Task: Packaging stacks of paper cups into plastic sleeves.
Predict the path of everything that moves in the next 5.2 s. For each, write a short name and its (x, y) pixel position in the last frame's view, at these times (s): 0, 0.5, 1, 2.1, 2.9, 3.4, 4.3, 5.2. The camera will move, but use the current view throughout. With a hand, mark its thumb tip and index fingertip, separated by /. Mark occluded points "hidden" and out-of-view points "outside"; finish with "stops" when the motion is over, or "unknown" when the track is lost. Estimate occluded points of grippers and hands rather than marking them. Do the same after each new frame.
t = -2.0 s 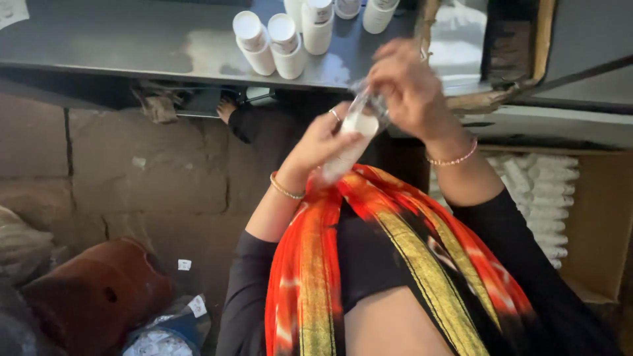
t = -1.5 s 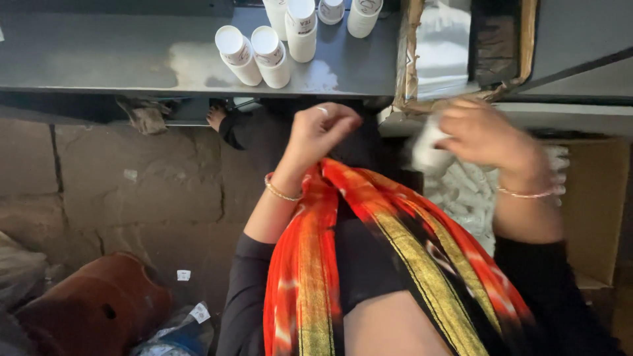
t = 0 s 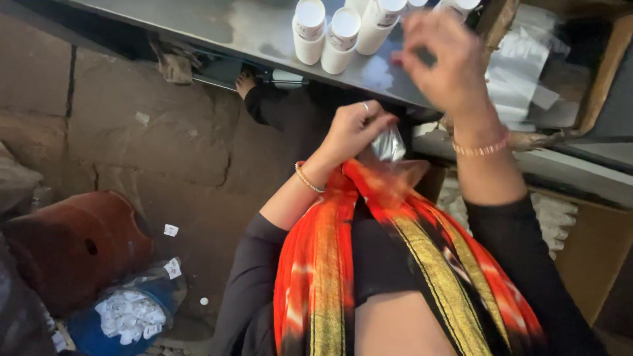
stack of white paper cups: (380, 24) (380, 24) (380, 24) (382, 54) (392, 137) (454, 146) hidden hidden
clear plastic sleeve: (392, 153) (388, 143) (389, 135) (385, 57) (390, 137) (450, 147) hidden hidden
clear plastic sleeve: hidden hidden hidden hidden hidden hidden (526, 44) (378, 153)
left hand: (391, 120)/(385, 120) (385, 131)/(395, 124) (378, 107)/(382, 100) (356, 60)/(360, 61) (391, 109)/(400, 101) (404, 116)/(408, 116) (390, 101)/(396, 102) (386, 127)/(376, 128)
right hand: (399, 56)/(411, 49) (396, 66)/(405, 46) (408, 115)/(409, 116) (392, 28)/(385, 30) (414, 96)/(410, 94) (464, 153)/(480, 150) (552, 34)/(552, 30) unknown

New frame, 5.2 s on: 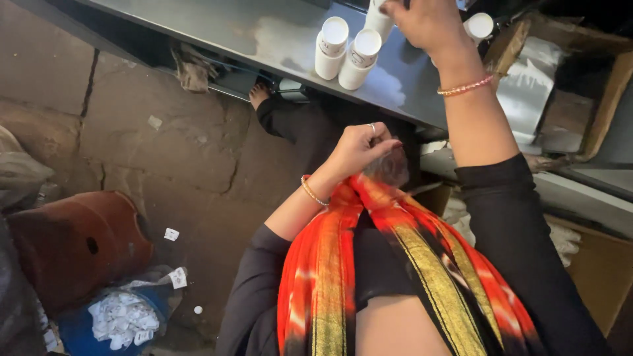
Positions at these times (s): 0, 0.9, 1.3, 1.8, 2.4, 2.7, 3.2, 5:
stack of white paper cups: hidden (393, 57) (393, 57) (393, 57) (386, 135) (393, 166) (406, 179) hidden
clear plastic sleeve: (388, 168) (384, 159) (422, 171) (434, 97) (385, 140) (391, 162) (404, 176) hidden
left hand: (397, 143)/(387, 144) (395, 130)/(401, 106) (401, 137)/(394, 142) (386, 101)/(392, 95) (375, 105)/(377, 101) (388, 105)/(392, 102) (431, 161)/(425, 147) (410, 66)/(421, 73)

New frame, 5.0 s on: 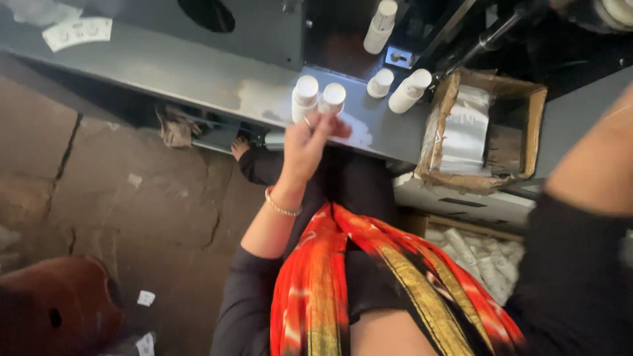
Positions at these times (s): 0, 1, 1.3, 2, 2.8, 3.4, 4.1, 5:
stack of white paper cups: (409, 91) (409, 91) (409, 91) (409, 91) (409, 91) (370, 127) (362, 120) (336, 87)
stack of white paper cups: hidden (343, 118) (345, 112) (322, 98) (312, 111) (319, 96) stops
stack of white paper cups: hidden hidden hidden hidden (417, 69) (381, 103) (369, 105) hidden
left hand: (329, 118)/(340, 124) (356, 146)/(346, 121) (352, 142)/(340, 120) (332, 127)/(329, 135) (331, 131)/(329, 145) (336, 134)/(333, 147) (347, 129)/(348, 138) (361, 156)/(363, 164)
right hand: (508, 47)/(528, 16) (355, 139)/(359, 99) (355, 136)/(362, 93) (334, 117)/(344, 84) (402, 88)/(424, 59) (357, 131)/(366, 111) (343, 129)/(356, 97) unknown

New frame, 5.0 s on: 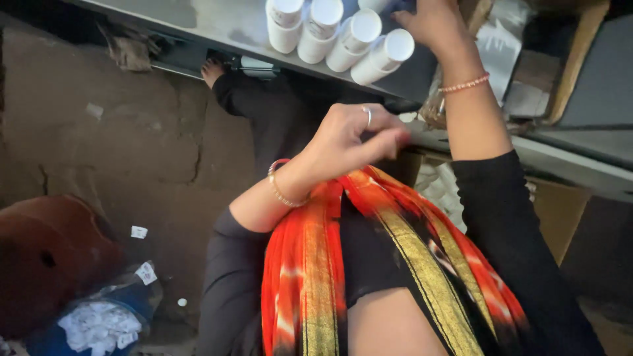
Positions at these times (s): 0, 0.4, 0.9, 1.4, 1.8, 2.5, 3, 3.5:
left hand: (401, 135)/(399, 141) outside/(444, 355) outside outside outside (484, 353)/(503, 346) outside/(466, 349) (438, 260)/(469, 268)

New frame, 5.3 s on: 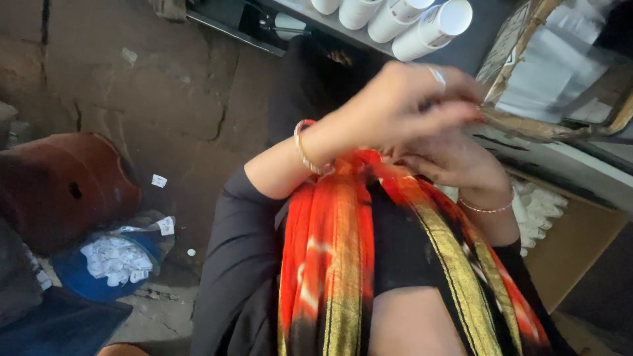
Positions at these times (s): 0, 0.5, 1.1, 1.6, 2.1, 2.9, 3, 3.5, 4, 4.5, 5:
stack of white paper cups: (431, 31) (431, 31) (431, 31) (431, 31) (431, 31) (422, 145) (434, 146) (438, 153) hidden hidden hidden
clear plastic sleeve: (396, 158) (426, 114) (427, 126) (442, 164) (505, 40) (420, 136) (432, 139) (438, 150) hidden hidden hidden
clear plastic sleeve: hidden hidden hidden hidden hidden hidden hidden hidden hidden (554, 23) (470, 122)
left hand: (462, 126)/(476, 109) (408, 87)/(421, 96) (416, 95)/(430, 77) (433, 113)/(414, 115) (448, 43)/(455, 43) (436, 46)/(444, 37) (442, 60)/(450, 53) (454, 138)/(452, 118) (449, 96)/(441, 97) (435, 83)/(432, 85) (471, 90)/(470, 87)
right hand: (423, 160)/(416, 159) (450, 111)/(451, 107) (436, 97)/(432, 93) (432, 96)/(436, 99) outside/(521, 1) (443, 80)/(446, 78) (458, 88)/(460, 86) (457, 155)/(474, 141) (582, 78)/(575, 80) (582, 12)/(588, 5) (499, 106)/(491, 105)

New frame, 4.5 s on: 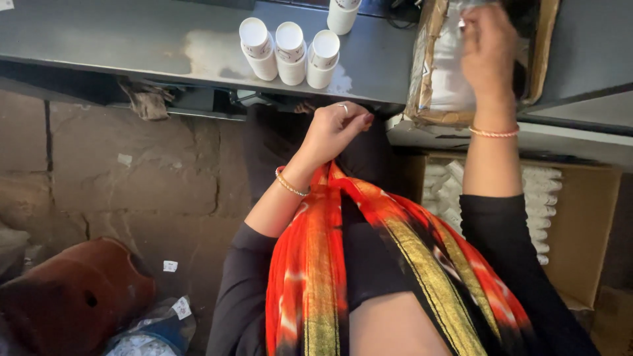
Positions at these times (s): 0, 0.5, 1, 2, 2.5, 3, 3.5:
stack of white paper cups: (322, 59) (322, 59) (322, 59) (345, 65) (339, 142) (355, 163) (399, 160)
clear plastic sleeve: (450, 44) (402, 140) (394, 162) (346, 59) (338, 150) (356, 155) (401, 157)
left hand: (365, 117)/(365, 118) (389, 116)/(389, 113) (362, 114)/(368, 106) (319, 78)/(325, 75) (324, 94)/(325, 87) (367, 157)/(368, 118) (398, 143)/(395, 134)
right hand: (468, 30)/(468, 25) (420, 121)/(414, 122) (396, 121)/(396, 124) (354, 41)/(351, 35) (340, 98)/(340, 96) (356, 122)/(365, 115) (419, 164)/(431, 153)

